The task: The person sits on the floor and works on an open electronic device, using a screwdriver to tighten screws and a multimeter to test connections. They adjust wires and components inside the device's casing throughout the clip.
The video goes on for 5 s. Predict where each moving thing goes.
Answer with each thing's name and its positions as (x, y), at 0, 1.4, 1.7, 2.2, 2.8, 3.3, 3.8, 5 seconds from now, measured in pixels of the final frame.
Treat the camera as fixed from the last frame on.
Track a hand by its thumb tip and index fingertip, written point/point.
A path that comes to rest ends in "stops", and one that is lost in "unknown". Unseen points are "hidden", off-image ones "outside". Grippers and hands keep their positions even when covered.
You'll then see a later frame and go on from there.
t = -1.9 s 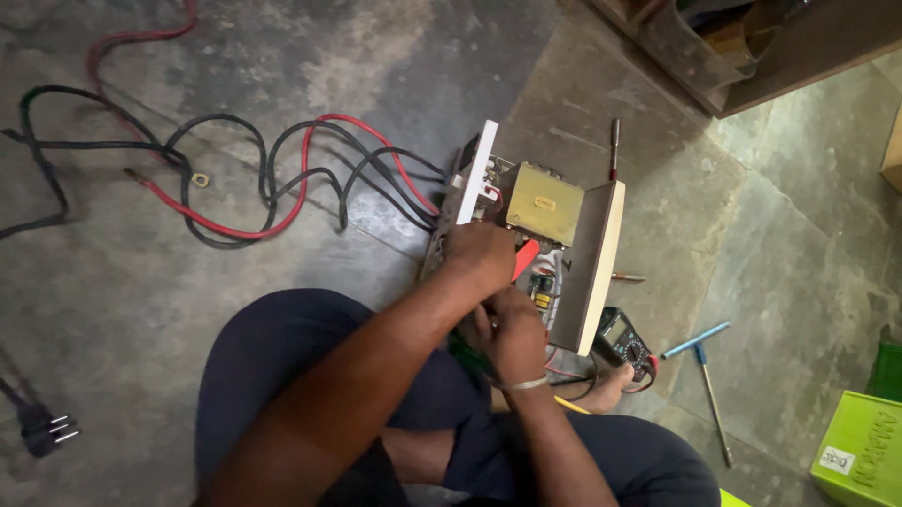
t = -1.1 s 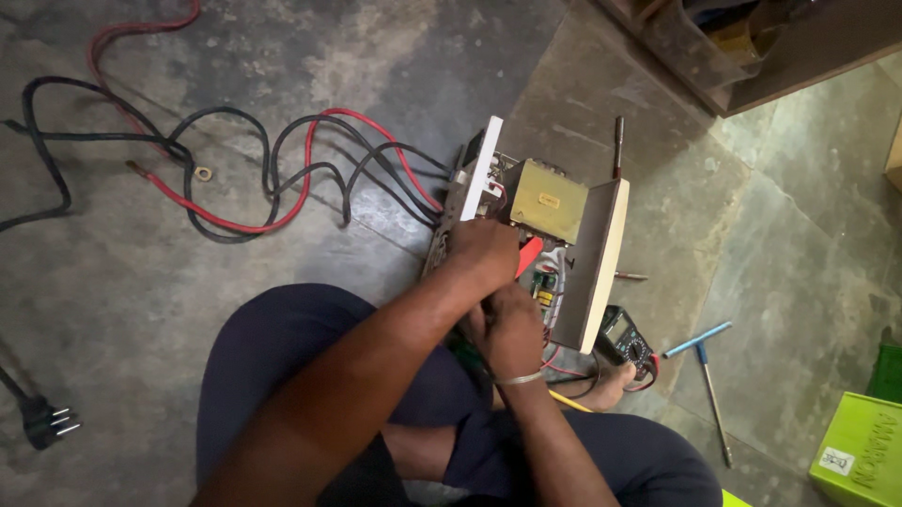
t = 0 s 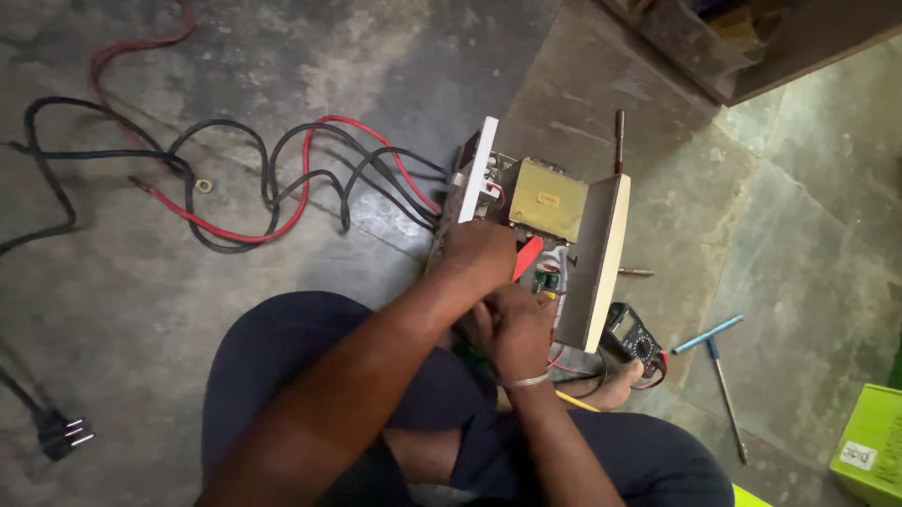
green-handled screwdriver with yellow shaft: (567, 397) (567, 397) (567, 397) (511, 367) (645, 348) (729, 333) (681, 343) (608, 319)
left hand: (500, 254)/(497, 253) (474, 285)/(476, 268) (483, 309)/(472, 285) (480, 313)/(479, 299) (503, 288)/(501, 271) (533, 306)/(544, 287) (515, 308)/(533, 288) (503, 311)/(512, 301)
right hand: (474, 305)/(484, 298) (469, 302)/(479, 299) (481, 308)/(493, 302) (494, 361)/(495, 354) (619, 338)/(621, 298) (675, 327)/(705, 273) (591, 330)/(589, 306) (557, 338)/(567, 314)

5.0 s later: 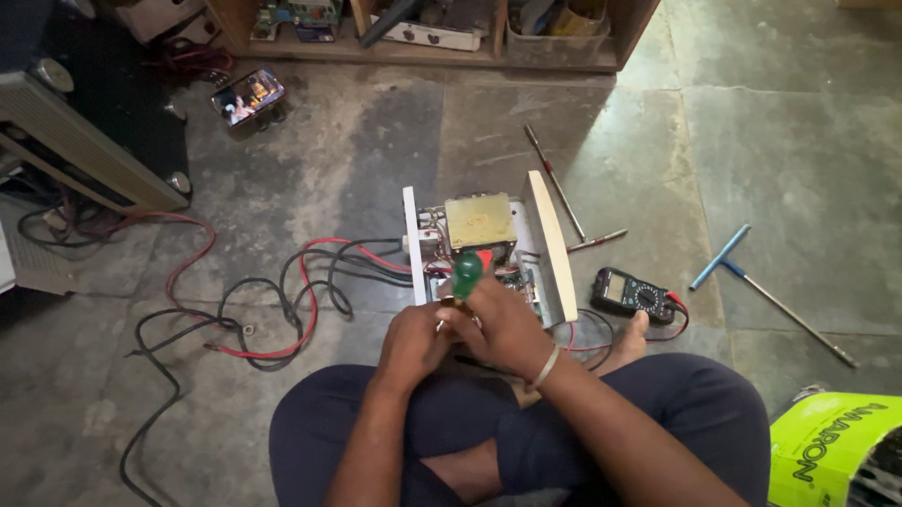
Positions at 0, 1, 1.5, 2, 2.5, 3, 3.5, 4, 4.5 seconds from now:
green-handled screwdriver with yellow shaft: (462, 286) (452, 284) (436, 280) (448, 286) (462, 284) (461, 288) (459, 288) (452, 290) (431, 290)
left hand: (450, 326)/(456, 316) (454, 317)/(451, 294) (446, 312)/(452, 300) (453, 309)/(450, 297) (452, 312)/(453, 298) (456, 313)/(453, 297) (453, 316)/(450, 298) (453, 315)/(456, 297) (452, 319)/(451, 313)
right hand: (442, 318)/(448, 298) (450, 305)/(451, 292) (456, 302)/(449, 281) (452, 301)/(445, 287) (450, 302)/(444, 284) (450, 302)/(440, 292) (442, 305)/(440, 291) (435, 312)/(431, 282) (380, 302)/(384, 300)

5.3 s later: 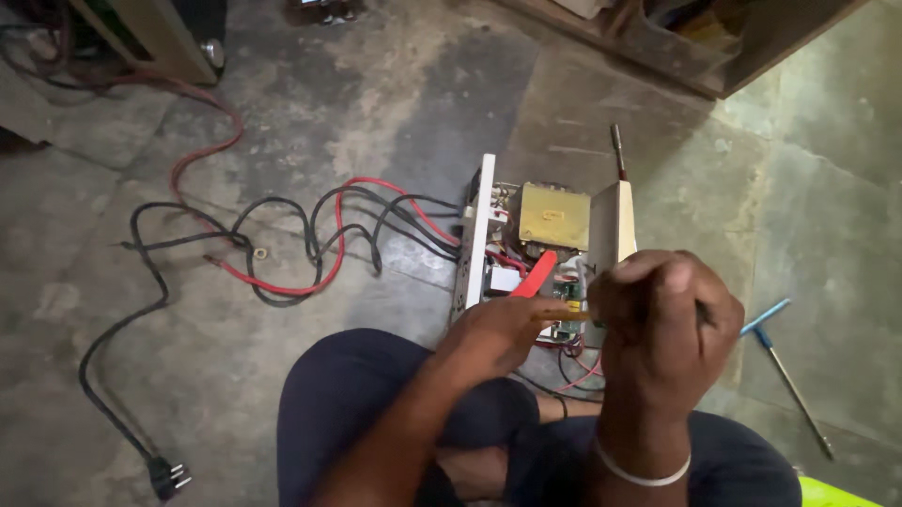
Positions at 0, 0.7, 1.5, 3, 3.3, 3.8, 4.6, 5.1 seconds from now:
green-handled screwdriver with yellow shaft: (581, 315) (567, 323) (572, 318) (593, 322) (609, 303) (621, 304) (626, 307) (617, 329)
left hand: (550, 322)/(568, 309) (534, 328)/(541, 303) (525, 330)/(530, 326) (532, 325)/(536, 321) (525, 324)/(537, 320) (543, 303)/(546, 292) (561, 324)/(568, 314) (556, 329)/(562, 318)
right hand: (670, 266)/(610, 281) (687, 359)/(655, 359) (658, 299)/(659, 330) (666, 267)/(655, 301) (734, 253)/(697, 284) (708, 303)/(685, 265) (677, 267)/(657, 257) (775, 360)/(691, 371)

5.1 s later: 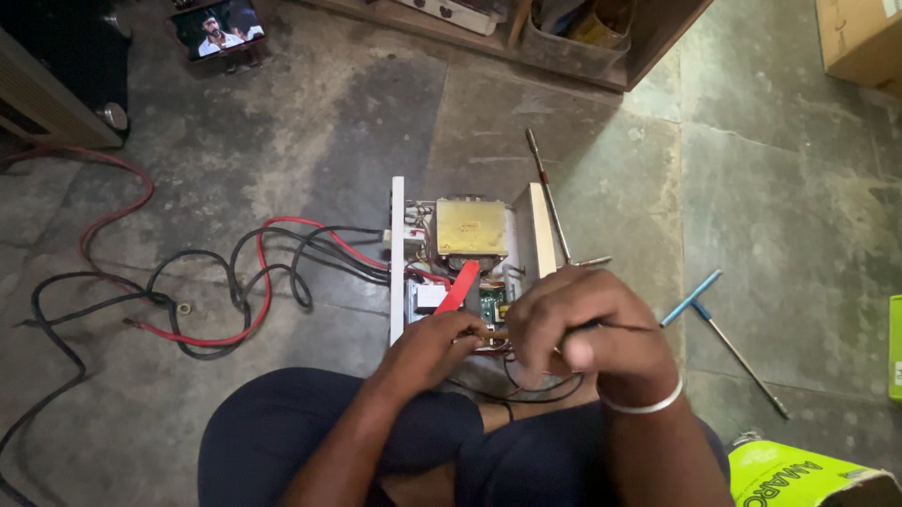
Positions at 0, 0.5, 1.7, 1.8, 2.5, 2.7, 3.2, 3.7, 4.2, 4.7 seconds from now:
green-handled screwdriver with yellow shaft: (507, 334) (515, 316) (523, 311) (522, 313) (183, 333) (49, 399) hidden hidden hidden hidden
left hand: (475, 342)/(480, 329) (478, 335)/(481, 326) (476, 332)/(482, 323) (479, 332)/(481, 326) (334, 281)/(324, 282) (120, 340)/(117, 349) (103, 432)/(74, 446) (148, 436)/(82, 443) (384, 263)/(349, 242) (391, 261)/(396, 254)
right hand: (584, 346)/(538, 367) (569, 283)/(530, 301) (605, 243)/(562, 250) (596, 238)/(553, 245) (670, 251)/(660, 250) (606, 267)/(604, 262) (578, 286)/(576, 274) (570, 317)/(568, 297) (574, 311)/(574, 289) (635, 260)/(633, 249)

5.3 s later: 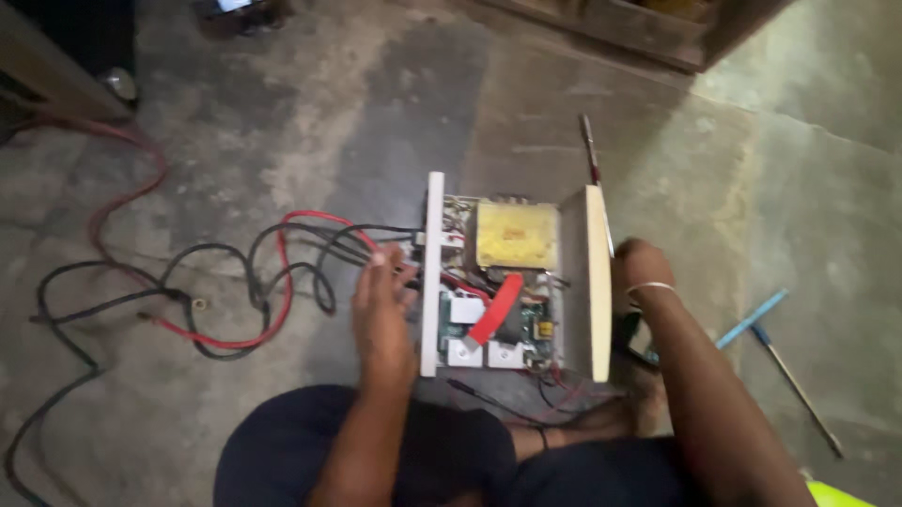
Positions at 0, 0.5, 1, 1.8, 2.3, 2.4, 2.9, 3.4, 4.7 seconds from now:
metal T-handle socket wrench with red bands: (605, 211) (636, 175) (614, 233) (507, 250) (501, 282) (494, 287) (429, 260) (429, 255) (461, 249)
left hand: (377, 258)/(392, 246) (370, 256)/(398, 246) (348, 306)/(373, 285) (372, 319)/(390, 301) (458, 291)/(476, 272) (466, 294)/(475, 277) (442, 278)/(453, 274) (447, 277)/(460, 278) (409, 252)/(424, 227)
right hand: (611, 257)/(621, 254) (687, 180)/(661, 191) (526, 284)/(552, 254) (500, 306)/(512, 277) (504, 301)/(506, 274) (517, 293)/(518, 276) (516, 305)/(472, 241) (509, 282)/(473, 217) (485, 274)/(464, 222)

